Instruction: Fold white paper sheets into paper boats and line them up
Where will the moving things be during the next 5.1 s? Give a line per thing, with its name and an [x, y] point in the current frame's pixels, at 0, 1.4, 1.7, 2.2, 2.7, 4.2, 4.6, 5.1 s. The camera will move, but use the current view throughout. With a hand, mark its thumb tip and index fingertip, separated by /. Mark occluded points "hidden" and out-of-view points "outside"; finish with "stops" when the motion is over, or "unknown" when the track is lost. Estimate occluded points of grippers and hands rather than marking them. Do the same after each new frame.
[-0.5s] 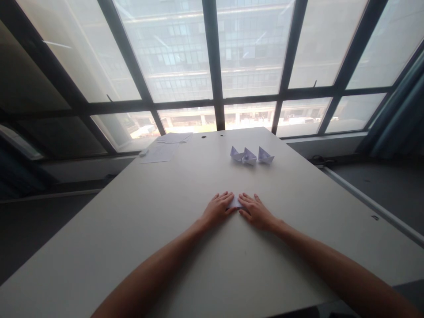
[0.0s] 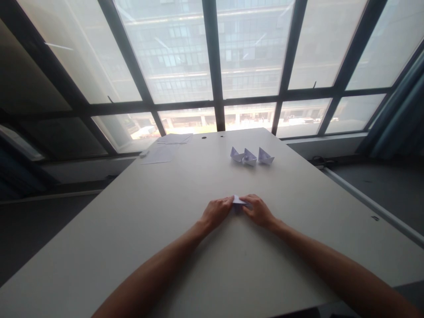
white folded paper boat: [237, 201] [238, 200] [237, 203] [240, 213] [237, 198] [239, 215] stops
left hand: [231, 204]/[236, 199] [241, 207]/[238, 201] [240, 208]/[237, 210] [243, 218]/[236, 217] [238, 207]/[238, 203] [242, 213]/[236, 218] [240, 206]/[232, 218] [241, 209]/[235, 216]
right hand: [243, 207]/[238, 200] [241, 204]/[242, 205] [240, 205]/[243, 211] [242, 201]/[249, 210] [242, 199]/[244, 207] [241, 204]/[247, 212] [240, 203]/[245, 214] [239, 205]/[243, 214]

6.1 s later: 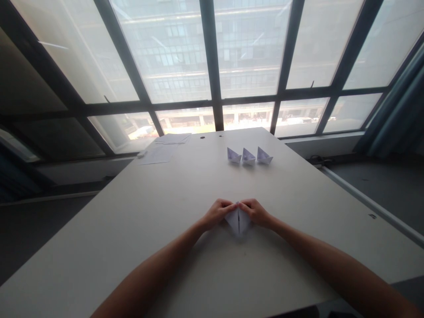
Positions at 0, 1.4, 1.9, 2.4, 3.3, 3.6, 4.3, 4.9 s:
white folded paper boat: [238, 218] [238, 219] [238, 218] [238, 214] [240, 193] [240, 194] [237, 196] [238, 206]
left hand: [238, 205]/[232, 215] [238, 204]/[234, 214] [237, 203]/[233, 214] [235, 201]/[232, 212] [220, 189]/[221, 193] [223, 191]/[221, 193] [231, 198]/[231, 195] [228, 202]/[239, 207]
right hand: [238, 204]/[246, 213] [239, 205]/[247, 213] [239, 204]/[249, 212] [242, 200]/[249, 209] [261, 183]/[258, 190] [261, 184]/[258, 191] [241, 201]/[240, 204] [247, 206]/[251, 210]

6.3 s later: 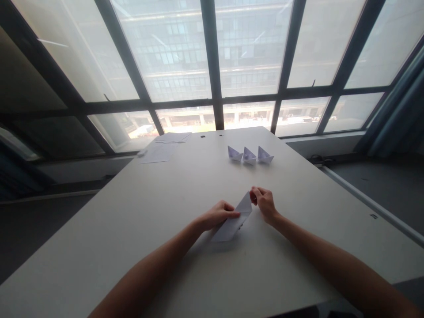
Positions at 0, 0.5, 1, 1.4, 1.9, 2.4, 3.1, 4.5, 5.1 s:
white folded paper boat: [236, 219] [236, 209] [227, 201] [229, 203] [229, 214] [233, 211] [228, 201] [239, 206] [238, 206]
left hand: [240, 213]/[239, 220] [237, 200]/[242, 208] [227, 192]/[229, 197] [237, 205]/[236, 207] [226, 191]/[225, 194] [238, 204]/[238, 206] [231, 196]/[233, 198] [237, 199]/[239, 196] [238, 201]/[238, 192]
right hand: [253, 186]/[250, 196] [236, 204]/[239, 217] [234, 214]/[238, 223] [236, 211]/[243, 219] [239, 218]/[248, 222] [237, 208]/[244, 217] [238, 207]/[243, 218] [234, 207]/[240, 208] [234, 208]/[239, 207]

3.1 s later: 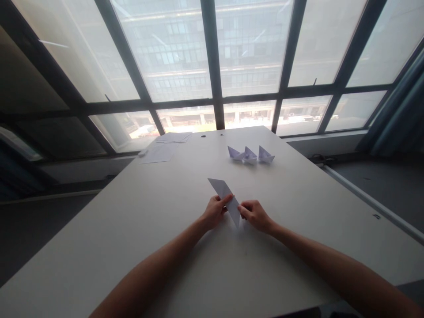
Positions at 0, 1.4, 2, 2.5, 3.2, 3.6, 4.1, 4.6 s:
white folded paper boat: [229, 201] [239, 206] [239, 206] [238, 205] [236, 208] [237, 207] stops
left hand: [232, 196]/[233, 198] [238, 199]/[240, 196] [239, 201]/[239, 192] [237, 199]/[239, 193] [236, 206]/[239, 207] [235, 209]/[238, 209] [230, 207]/[234, 204] [229, 207]/[233, 204]
right hand: [238, 207]/[243, 218] [234, 207]/[241, 208] [235, 208]/[240, 207] [238, 206]/[241, 206] [241, 204]/[245, 207] stops

